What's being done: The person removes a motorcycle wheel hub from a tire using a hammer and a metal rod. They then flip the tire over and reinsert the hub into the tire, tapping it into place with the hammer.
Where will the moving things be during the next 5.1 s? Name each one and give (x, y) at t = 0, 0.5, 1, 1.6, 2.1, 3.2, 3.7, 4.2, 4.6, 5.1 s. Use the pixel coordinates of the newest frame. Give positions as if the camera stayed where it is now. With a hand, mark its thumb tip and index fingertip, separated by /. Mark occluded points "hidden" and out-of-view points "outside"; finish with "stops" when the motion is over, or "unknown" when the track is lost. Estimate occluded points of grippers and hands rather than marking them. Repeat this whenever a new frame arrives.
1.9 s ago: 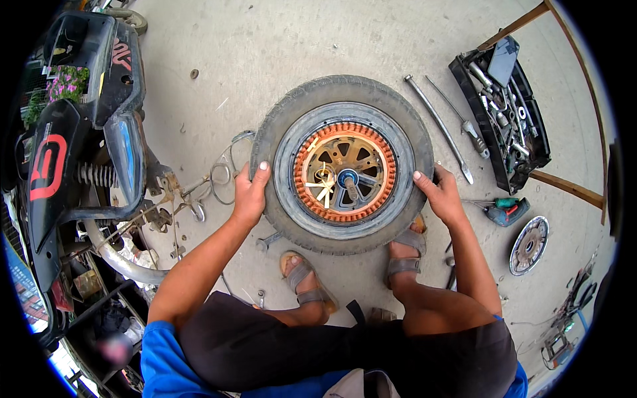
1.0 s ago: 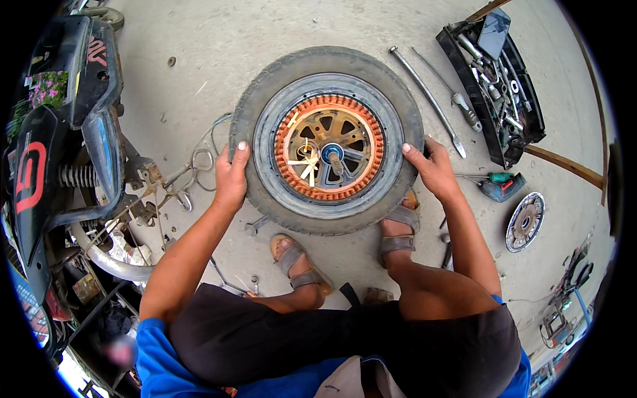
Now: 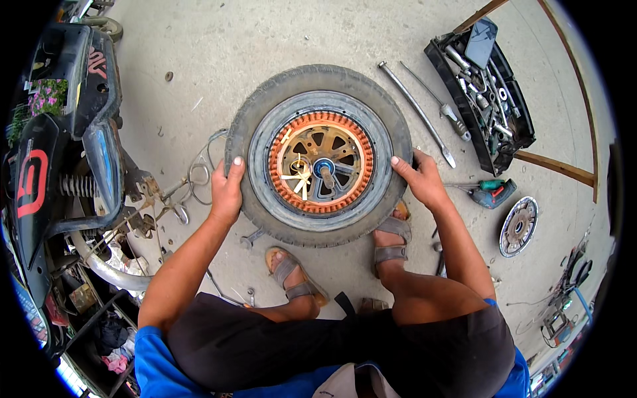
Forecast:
motorcycle wheel with tire and hub motor: (318, 157) (319, 158) (320, 158) (319, 157) (318, 158) (320, 158) (320, 160) (321, 146) (312, 131) (314, 150)
left hand: (237, 157)/(245, 154) (238, 159)/(245, 154) (239, 159)/(246, 154) (240, 160)/(246, 155) (242, 161)/(248, 152) (242, 158)/(249, 154) (246, 166)/(249, 159) (203, 155)/(237, 142) (167, 146)/(202, 150) (183, 147)/(211, 159)
right hand: (393, 160)/(397, 155) (393, 161)/(397, 155) (392, 162)/(397, 155) (393, 162)/(396, 154) (394, 163)/(396, 154) (394, 161)/(399, 148) (406, 147)/(400, 144) (438, 128)/(414, 119) (452, 99)/(424, 89) (441, 99)/(411, 102)

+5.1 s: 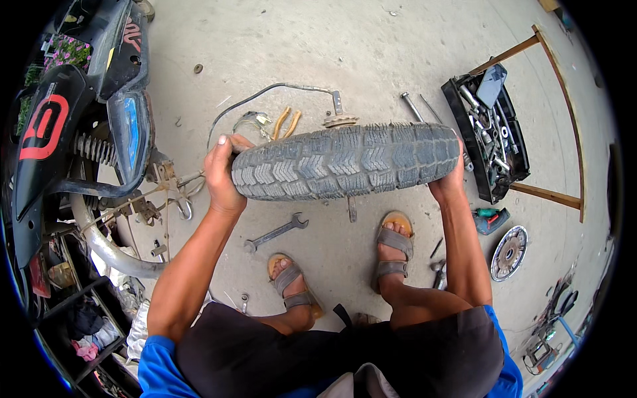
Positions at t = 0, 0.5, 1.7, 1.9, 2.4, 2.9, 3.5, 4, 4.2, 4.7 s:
motorcycle wheel with tire and hub motor: (345, 161) (348, 181) (348, 221) (343, 221) (333, 209) (347, 185) (344, 189) (334, 181) (333, 184) (327, 192)
left hand: (221, 135)/(245, 153) (235, 154)/(258, 167) (271, 187)/(289, 196) (274, 184)/(287, 194) (285, 164)/(279, 178) (327, 187)/(298, 141) (326, 181)/(305, 131) (272, 204)/(248, 170) (268, 232)/(243, 233) (342, 287)/(332, 254)
right hand: (454, 131)/(428, 131) (449, 142)/(420, 135) (428, 188)/(415, 180) (418, 200)/(410, 189) (397, 216)/(399, 199) (404, 188)/(405, 180) (343, 115)/(356, 96) (332, 102)/(346, 87) (316, 105)/(337, 95) (268, 131)/(302, 119)

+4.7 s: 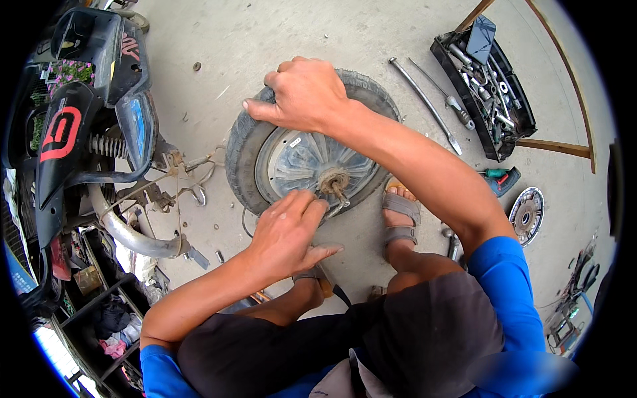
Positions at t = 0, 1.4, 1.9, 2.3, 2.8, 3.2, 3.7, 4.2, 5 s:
motorcycle wheel with tire and hub motor: (313, 154) (305, 159) (303, 157) (301, 156) (302, 153) (302, 148) (327, 152) (332, 155) (324, 148)
ball-peen hammer: (453, 246) (453, 246) (453, 246) (453, 246) (453, 246) (453, 246) (453, 246) (453, 246) (464, 190)
left hand: (337, 248)/(324, 215) (303, 199)/(302, 182) (300, 197)/(313, 164) (310, 201)/(322, 165) (314, 201)/(328, 168) (309, 192)/(326, 162) (300, 191)/(324, 160) (295, 190)/(314, 154) (325, 172)/(330, 145)
right hand: (253, 107)/(285, 93) (236, 120)/(266, 106) (232, 123)/(262, 109) (232, 124)/(261, 110) (231, 123)/(262, 109) (231, 117)/(264, 104) (358, 53)/(367, 44) (474, 223)/(481, 229) (456, 203)/(464, 210)

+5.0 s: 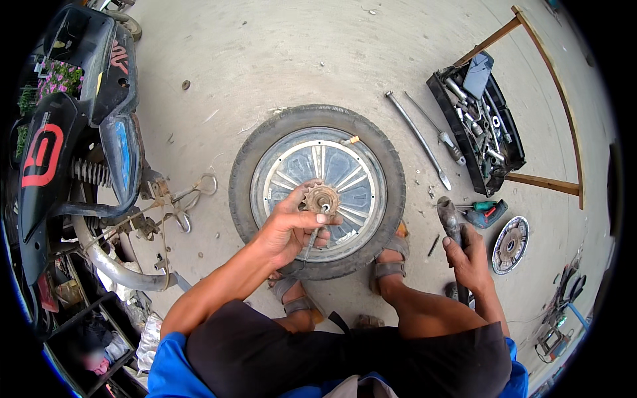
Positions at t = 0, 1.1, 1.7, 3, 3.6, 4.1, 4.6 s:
motorcycle wheel with tire and hub motor: (317, 191) (308, 186) (308, 183) stops
ball-peen hammer: (453, 229) (353, 197) (372, 191) (365, 180) (345, 185) (382, 187) (348, 180)
left hand: (319, 218)/(322, 186) (312, 215)/(326, 173) (312, 212)/(325, 167) stops
right hand: (444, 240)/(452, 246) (361, 222)/(386, 215) (357, 222)/(382, 217) (358, 220)/(389, 215) (353, 215)/(385, 214) (355, 225)/(386, 220) (355, 213)/(390, 209)

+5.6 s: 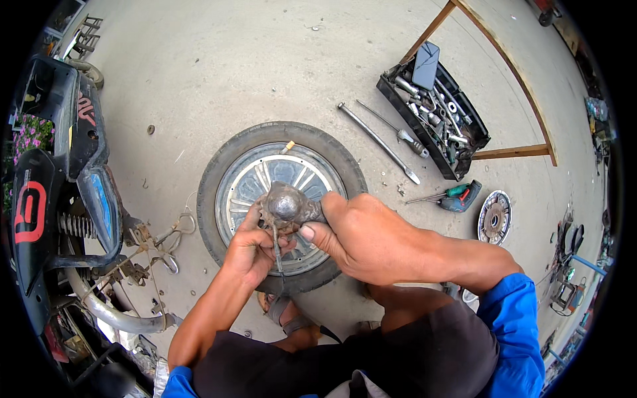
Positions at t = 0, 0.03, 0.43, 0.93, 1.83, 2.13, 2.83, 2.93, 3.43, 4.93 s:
motorcycle wheel with tire and hub motor: (282, 204) (280, 203) (263, 210) (239, 198) (231, 191) (230, 190) (228, 192) (230, 192) stops
ball-peen hammer: (297, 209) (301, 206) (400, 190) (399, 234) stops
left hand: (270, 242)/(272, 194) (268, 243)/(270, 196) (234, 250)/(238, 200) (195, 228)/(206, 188) (185, 208)/(202, 181) (177, 200)/(199, 178) (171, 183)/(198, 181) (175, 186)/(202, 185) (188, 197)/(210, 197) (189, 197)/(212, 193)
right hand: (306, 237)/(341, 228) (308, 239)/(343, 231) (392, 199)/(404, 214) (397, 245)/(409, 245) (394, 249)/(406, 248) (392, 250)/(404, 249) (332, 216)/(340, 216) (295, 214)/(311, 206) (332, 154)/(327, 139) (338, 119)/(337, 119)

